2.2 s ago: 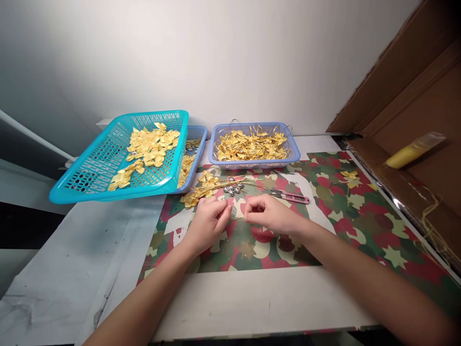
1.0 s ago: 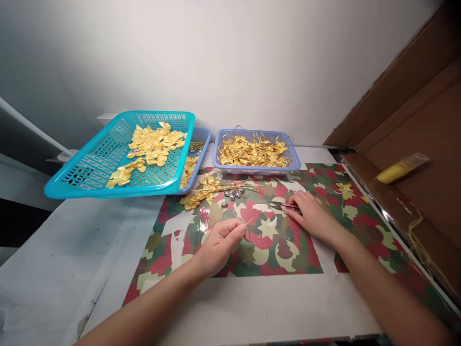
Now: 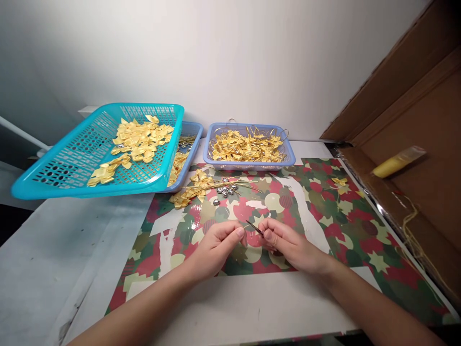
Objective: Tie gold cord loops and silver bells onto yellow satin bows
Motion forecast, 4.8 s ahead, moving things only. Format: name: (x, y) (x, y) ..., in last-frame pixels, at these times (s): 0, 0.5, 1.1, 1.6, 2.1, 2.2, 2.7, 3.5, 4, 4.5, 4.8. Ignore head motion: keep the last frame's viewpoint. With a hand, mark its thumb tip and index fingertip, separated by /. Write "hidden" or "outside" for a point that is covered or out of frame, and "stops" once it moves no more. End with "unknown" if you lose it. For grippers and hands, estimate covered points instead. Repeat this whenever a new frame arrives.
pink thread snips: (259, 231) (259, 231) (260, 230) (258, 230) (260, 224) (273, 220) (282, 196) (283, 189) stops
gold cord: (246, 226) (246, 224) (247, 225) (246, 225) (246, 225) (235, 220) (192, 211) (202, 210) (205, 218) (210, 215) hidden
left hand: (244, 228)/(240, 250) (242, 225)/(238, 246) (244, 227)/(239, 247) (244, 227)/(239, 247) (243, 227)/(238, 248) (236, 220)/(233, 240) (188, 194)/(190, 213) (199, 196)/(198, 210) (205, 198)/(202, 213) (211, 199)/(207, 214) (211, 199)/(207, 213)
right hand: (263, 229)/(263, 241) (265, 229)/(262, 239) (265, 229)/(263, 239) (263, 229)/(262, 239) (266, 223)/(265, 233) (272, 213)/(270, 219) (279, 198)/(282, 199) (213, 256)/(218, 214) (264, 228)/(269, 200) (316, 229)/(314, 199) (309, 247)/(299, 216)

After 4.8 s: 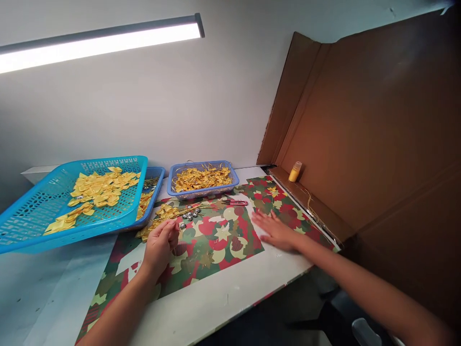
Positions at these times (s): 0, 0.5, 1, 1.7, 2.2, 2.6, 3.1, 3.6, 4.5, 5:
gold cord: hidden hidden hidden (221, 250) (221, 236) (228, 239) (217, 232) (218, 233) stops
yellow satin bow: hidden hidden hidden (147, 239) (206, 232) (215, 237) stops
left hand: (178, 221)/(175, 233) (195, 225)/(195, 242) (251, 303)/(236, 319) (150, 240)/(149, 236) (202, 229)/(207, 230) (215, 234)/(215, 237) (211, 235)/(213, 226) stops
right hand: (258, 239)/(250, 219) (218, 249)/(198, 284) (212, 236)/(215, 244) (222, 222)/(213, 220) (223, 223)/(213, 230) (223, 225)/(214, 231) (225, 231)/(213, 239) (221, 234)/(218, 234) (220, 238)/(213, 240) (220, 239)/(213, 240)

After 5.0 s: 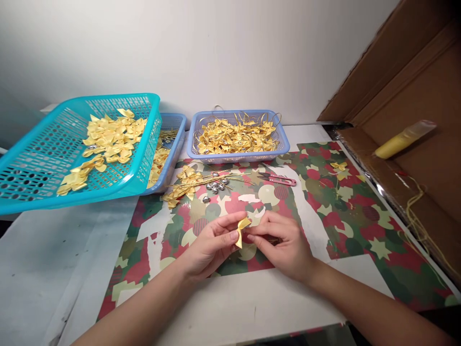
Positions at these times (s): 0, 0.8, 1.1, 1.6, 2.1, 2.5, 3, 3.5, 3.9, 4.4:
gold cord: (249, 230) (250, 235) (250, 232) (254, 222) (268, 221) (280, 220) (258, 221) (251, 225) stops
yellow satin bow: (242, 229) (244, 234) (243, 231) (246, 229) (249, 245) (241, 231) (248, 214) stops
silver bell: (206, 199) (206, 199) (206, 199) (206, 199) (206, 199) (206, 199) (222, 209) (244, 222) (248, 227) (245, 227)
left hand: (241, 235)/(245, 216) (245, 238)/(249, 219) (242, 234)/(247, 216) (246, 236)/(247, 214) (256, 244)/(262, 227) (239, 236)/(249, 222) (206, 202)/(212, 198) (246, 222)/(248, 224) (253, 228)/(251, 229) (248, 229)/(246, 225)
right hand: (252, 235)/(242, 236) (250, 235)/(244, 240) (247, 235)/(245, 234) (258, 224)/(256, 225) (257, 233)/(250, 243) (357, 195)/(351, 197) (279, 209)/(276, 213) (253, 228)/(253, 226) (250, 231)/(256, 234) (251, 231)/(257, 234)

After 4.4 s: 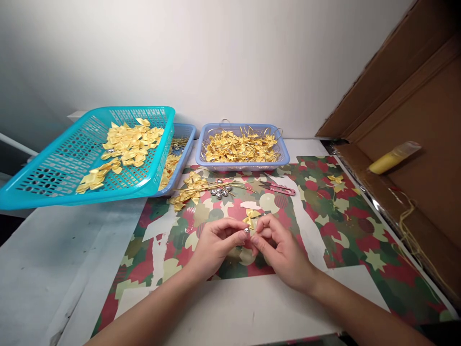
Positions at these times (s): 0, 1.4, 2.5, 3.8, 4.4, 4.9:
gold cord: (252, 232) (258, 234) (269, 227) (253, 234) (256, 234) (246, 226)
yellow satin bow: (251, 217) (251, 217) (252, 224) (250, 238) (246, 234) (230, 213)
silver bell: (247, 232) (249, 230) (262, 230) hidden hidden (249, 233)
left hand: (250, 233)/(248, 230) (251, 227)/(248, 226) (250, 228)/(248, 228) (245, 238)/(247, 240) (251, 234)/(247, 229) (236, 216)/(229, 219)
right hand: (253, 235)/(258, 238) (271, 237)/(264, 236) (291, 214)/(298, 233) (260, 227)/(251, 235) (259, 228)/(251, 234) (274, 227)/(270, 246)

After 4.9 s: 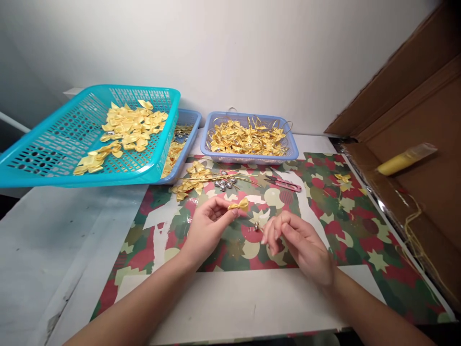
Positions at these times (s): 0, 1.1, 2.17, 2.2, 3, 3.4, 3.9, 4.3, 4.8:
gold cord: (252, 219) (261, 228) (261, 233) (261, 233) hidden hidden hidden hidden hidden
yellow satin bow: (238, 205) (255, 221) (255, 228) stops
silver bell: (256, 227) (259, 234) (260, 236) (260, 236) (258, 234) (258, 234) (258, 234) hidden hidden
left hand: (241, 209)/(234, 211) (257, 225)/(245, 226) (256, 236)/(247, 235) (255, 236)/(247, 235) (247, 236)/(249, 241) (248, 237)/(248, 244) (251, 235)/(253, 248) (249, 233)/(250, 241) (251, 235)/(250, 240)
right hand: (283, 222)/(278, 241) (265, 230)/(274, 247) (263, 237)/(277, 250) (263, 237)/(277, 250) (262, 235)/(274, 248) (262, 238)/(271, 251) (262, 240)/(268, 253) (261, 235)/(261, 250) (260, 235)/(262, 249)

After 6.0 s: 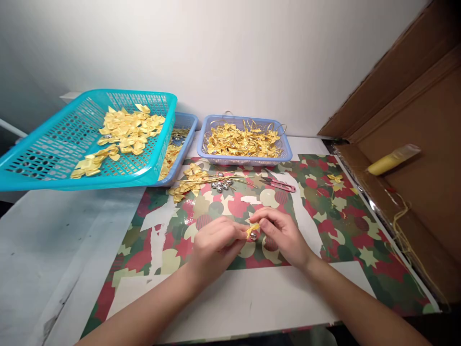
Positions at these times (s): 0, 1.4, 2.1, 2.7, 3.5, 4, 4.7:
gold cord: hidden (251, 226) (273, 210) (282, 211) (273, 213) stops
yellow satin bow: (253, 230) (250, 227) (244, 216) (249, 220) (242, 229) (249, 241) (252, 241)
silver bell: (254, 235) (253, 238) (246, 223) (252, 226) (244, 233) (245, 237) (246, 239)
left hand: (245, 234)/(248, 245) (248, 228)/(249, 238) (238, 215)/(246, 218) (249, 221)/(250, 225) (253, 242)/(247, 225) (248, 230)/(254, 231) (250, 231)/(257, 234)
right hand: (255, 222)/(250, 225) (252, 222)/(252, 221) (301, 203)/(301, 207) (339, 186)/(335, 191) (294, 185)/(300, 195) (291, 187)/(297, 195) (294, 184)/(299, 191)

